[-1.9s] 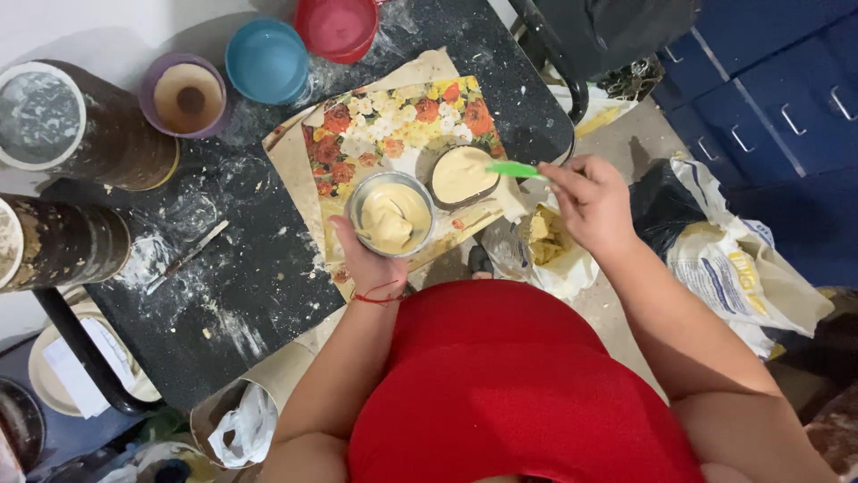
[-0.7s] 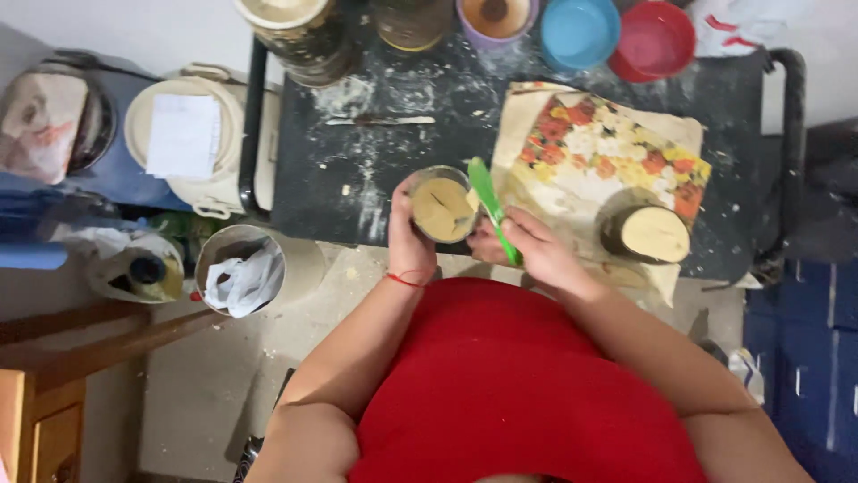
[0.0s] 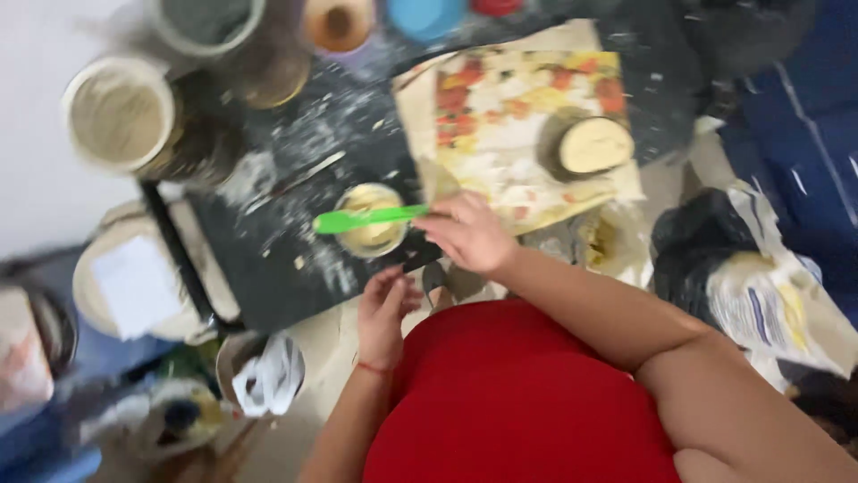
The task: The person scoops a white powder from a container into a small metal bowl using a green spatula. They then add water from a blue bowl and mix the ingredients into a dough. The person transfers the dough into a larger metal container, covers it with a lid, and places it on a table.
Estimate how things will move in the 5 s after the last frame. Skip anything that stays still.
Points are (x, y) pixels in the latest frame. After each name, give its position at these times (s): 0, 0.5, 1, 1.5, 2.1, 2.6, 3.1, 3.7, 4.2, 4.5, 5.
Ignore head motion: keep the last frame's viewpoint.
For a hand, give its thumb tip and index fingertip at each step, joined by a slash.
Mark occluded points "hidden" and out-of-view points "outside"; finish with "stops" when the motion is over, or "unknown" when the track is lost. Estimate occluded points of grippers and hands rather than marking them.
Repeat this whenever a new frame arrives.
flat brass lid: hidden hidden hidden hidden outside outside outside outside outside (777, 380) (697, 251)
left hand: (402, 282)/(398, 270) (599, 325)/(593, 315) (790, 408)/(785, 394) outside outside outside outside outside (760, 461)/(671, 435) (744, 359)/(657, 327) (702, 264)/(627, 225)
right hand: (430, 238)/(417, 224) (692, 349)/(702, 361) (852, 479)/(854, 478) outside outside outside outside (819, 349)/(802, 366) (736, 408)/(728, 419) (745, 369)/(762, 372) (714, 254)/(687, 238)

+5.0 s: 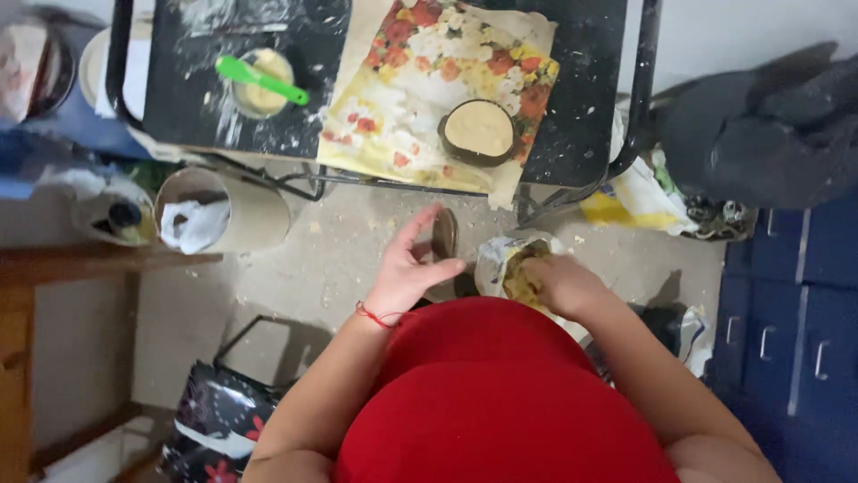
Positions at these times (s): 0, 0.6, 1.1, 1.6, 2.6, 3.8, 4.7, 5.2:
flat brass lid: (444, 237) (488, 121) (488, 133) (477, 124) (485, 132) (466, 124) (478, 126) (478, 126)
left hand: (468, 267)/(440, 206) (469, 150)/(506, 99) (465, 157)/(501, 109) (463, 118)/(460, 68) (458, 124)/(456, 94) (264, 169)/(256, 152) (282, 123)/(228, 26) (310, 119)/(273, 34)
right hand: (530, 295)/(523, 271) (448, 234)/(454, 201) (467, 250)/(476, 233) (502, 134)/(513, 117) (492, 135)/(513, 119) (463, 142)/(445, 158) (283, 127)/(261, 95) (365, 182)/(341, 143)

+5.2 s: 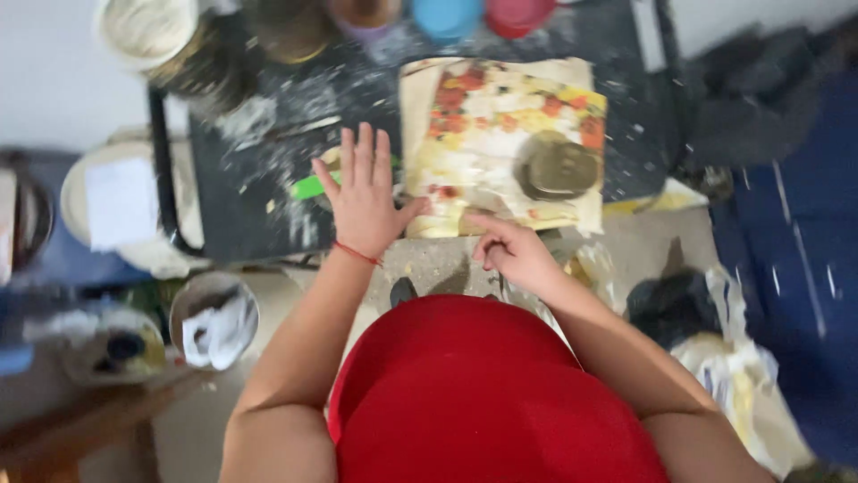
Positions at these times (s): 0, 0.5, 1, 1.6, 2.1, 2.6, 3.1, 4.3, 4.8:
left hand: (425, 204)/(388, 136) (609, 175)/(584, 143) (572, 226)/(604, 196) (450, 221)/(455, 185) (357, 216)/(354, 200) (357, 215)/(355, 209) (481, 208)/(462, 183) (543, 168)/(518, 144) (492, 173)/(478, 157)
right hand: (496, 250)/(466, 219) (590, 310)/(587, 283) (602, 315)/(601, 290) (572, 287)/(562, 265) (528, 270)/(515, 251) (547, 278)/(535, 260) (608, 197)/(605, 178) (576, 171)/(579, 154) (565, 167)/(539, 144)

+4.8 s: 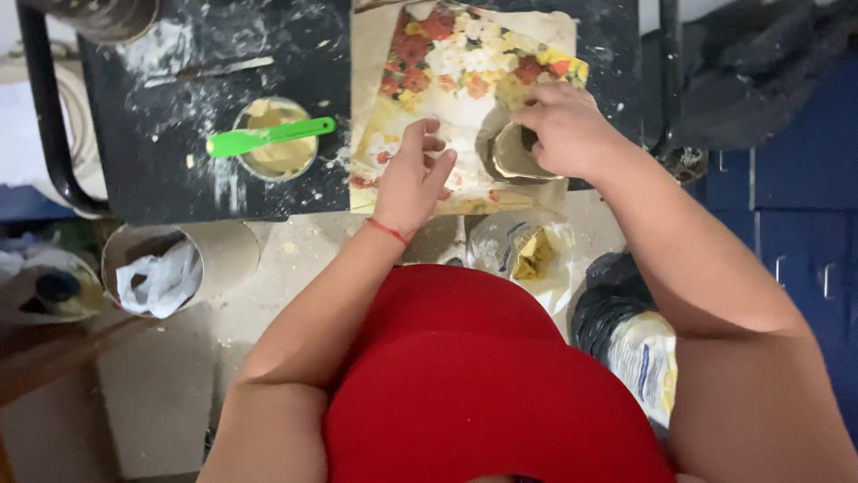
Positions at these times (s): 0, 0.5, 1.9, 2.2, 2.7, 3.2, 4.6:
left hand: (452, 152)/(440, 129) (365, 178)/(344, 148) (341, 181)/(274, 82) (497, 159)/(477, 127) (573, 188)/(566, 133) (531, 230)/(544, 187) (313, 190)/(294, 188)
right hand: (539, 147)/(514, 116) (573, 169)/(527, 192) (400, 219)/(349, 181) (520, 249)/(501, 212) (569, 294)/(567, 259) (571, 288)/(566, 254) (584, 303)/(574, 274)

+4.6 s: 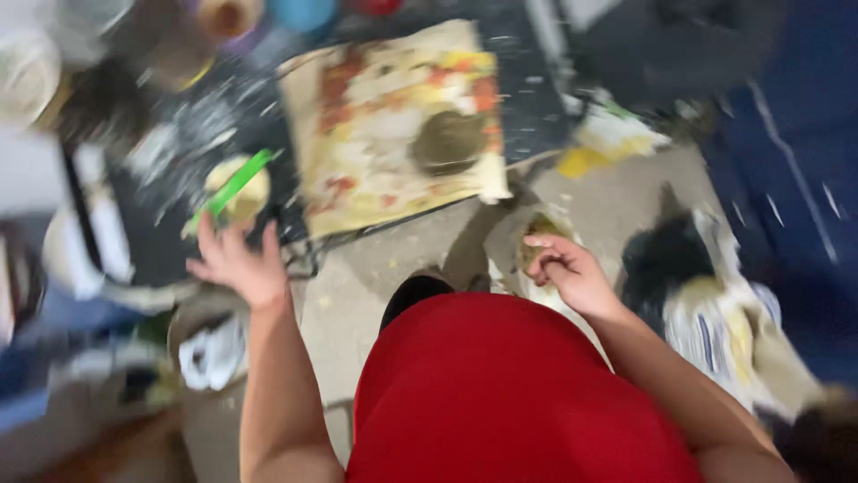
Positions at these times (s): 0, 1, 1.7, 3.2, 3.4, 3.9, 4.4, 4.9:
metal screw clamp: hidden hidden outside outside outside outside outside (769, 230)
left hand: (276, 226)/(255, 225) (561, 260)/(567, 235) (777, 207)/(769, 179) (780, 192)/(776, 172) (783, 189)/(777, 171) (787, 188)/(780, 173) (791, 197)/(784, 180) (761, 279)/(726, 245)
right hand: (548, 268)/(528, 242) (781, 228)/(796, 264) outside outside outside outside outside (764, 244)/(756, 221)

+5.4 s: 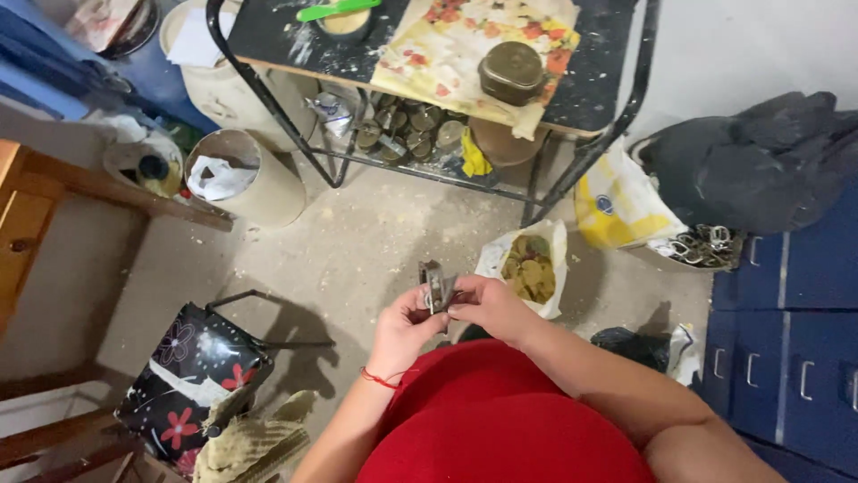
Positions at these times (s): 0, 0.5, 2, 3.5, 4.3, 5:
flat brass lid: (513, 64) (513, 64) (502, 50) hidden (499, 47) (501, 45)
oval metal mold container: (511, 75) (511, 75) (497, 62) hidden (497, 61) (498, 58)
metal screw clamp: (434, 290) (381, 175) (502, 36) (474, 41) (494, 22) (506, 16)
left hand: (452, 315)/(445, 291) (383, 179)/(382, 168) (477, 74)/(517, 16) (478, 56)/(500, 20) (476, 64)/(513, 16) (502, 37)/(497, 16)
right hand: (447, 312)/(441, 288) (512, 113)/(544, 62) (488, 69)/outside (461, 2)/(467, 11) outside/(518, 11) (509, 24)/(524, 10)

